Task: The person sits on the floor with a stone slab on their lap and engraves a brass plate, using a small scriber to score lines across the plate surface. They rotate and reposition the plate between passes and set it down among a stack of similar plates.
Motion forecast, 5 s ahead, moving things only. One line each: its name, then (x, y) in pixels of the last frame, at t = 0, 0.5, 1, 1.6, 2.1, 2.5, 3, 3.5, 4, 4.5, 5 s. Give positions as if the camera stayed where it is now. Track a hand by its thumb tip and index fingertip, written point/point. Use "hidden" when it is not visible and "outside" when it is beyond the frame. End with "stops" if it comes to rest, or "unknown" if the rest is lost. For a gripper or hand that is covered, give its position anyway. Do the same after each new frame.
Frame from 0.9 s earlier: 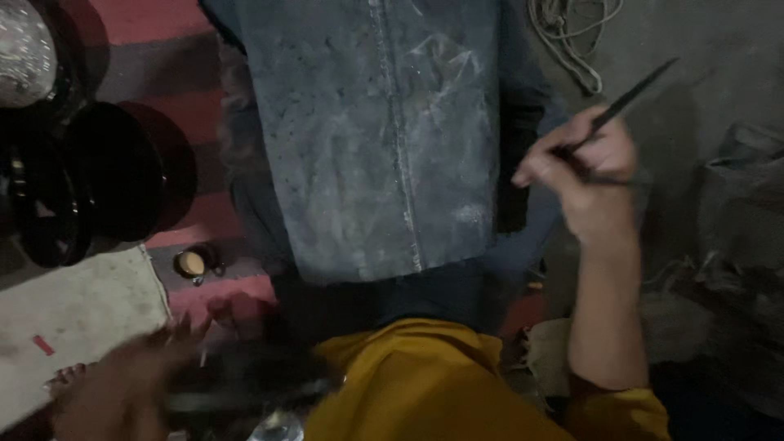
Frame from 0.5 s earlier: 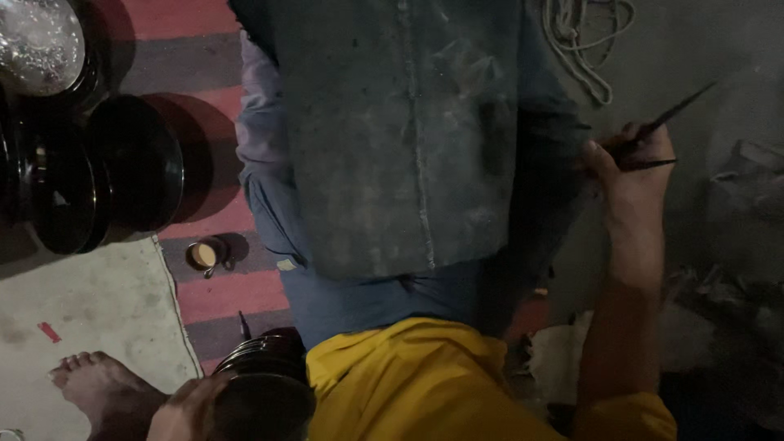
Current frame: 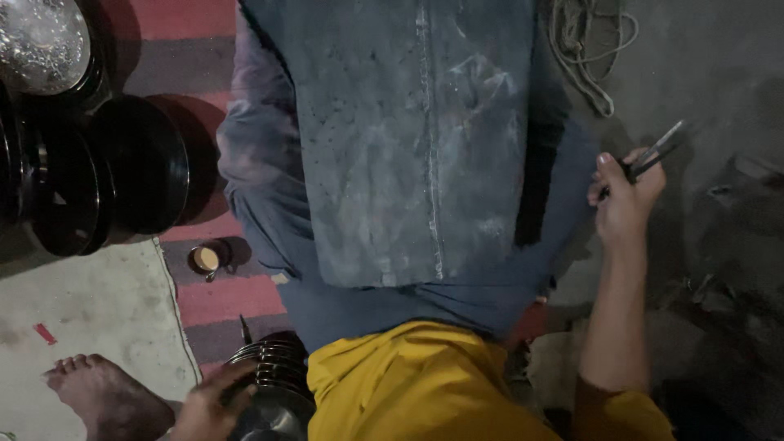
metal divider scriber: (635, 167) (644, 166) (645, 164) (641, 163) (606, 157) (605, 163) (632, 180) (562, 225) (549, 219) (547, 216) (508, 196)
dark glossy brass plate: (138, 165) (138, 165) (135, 160) (141, 144) (460, 138) (466, 152) (474, 155) (470, 156) stops
left hand: (254, 386)/(255, 362) (133, 204)/(159, 212) (132, 204)/(151, 192) (188, 258)/(165, 225) (417, 234)/(402, 201) (397, 247)/(376, 209) (472, 182)/(452, 72) (466, 186)/(392, 98) (467, 183)/(388, 100) (462, 182)/(392, 94) (407, 204)/(387, 174)
right hand: (604, 155)/(628, 157) (612, 152)/(633, 159) (616, 143)/(634, 160) (602, 146)/(626, 153) (558, 160)/(597, 155) (553, 172)/(589, 167) (571, 198)/(621, 168) (509, 216)/(570, 160) (500, 210)/(553, 146) (499, 207)/(548, 138) (494, 200)/(521, 123)

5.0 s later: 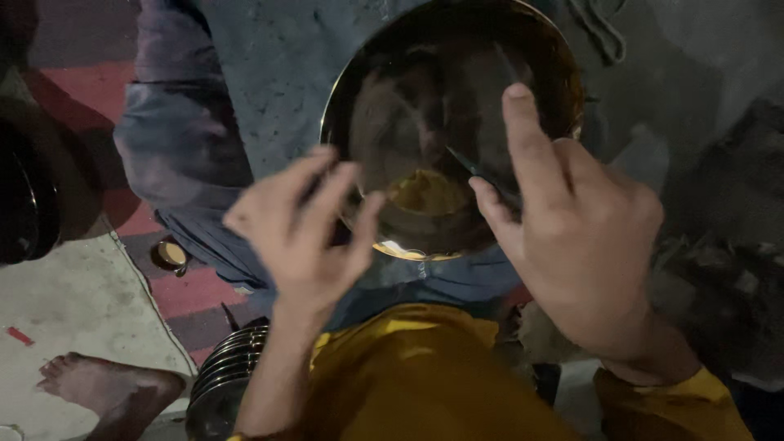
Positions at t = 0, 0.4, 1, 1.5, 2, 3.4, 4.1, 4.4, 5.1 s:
metal divider scriber: (500, 191) (471, 167) (472, 166) (474, 165) (493, 151) (520, 269) (552, 236) (549, 231) (542, 228)
left hand: (377, 197)/(347, 166) (448, 168)/(458, 146) (447, 165)/(454, 151) (452, 157)/(452, 150) (465, 159)/(460, 153) (453, 241)/(459, 247) (463, 163)/(334, 83) (462, 164)/(339, 81) (442, 178)/(349, 79)
right hand: (483, 189)/(518, 98) (468, 177)/(484, 81) (468, 187)/(493, 82) (470, 187)/(498, 84) (469, 173)/(487, 43) (516, 278)/(513, 255) (512, 236)/(571, 161) (506, 223)/(561, 147) (492, 213)/(547, 131)

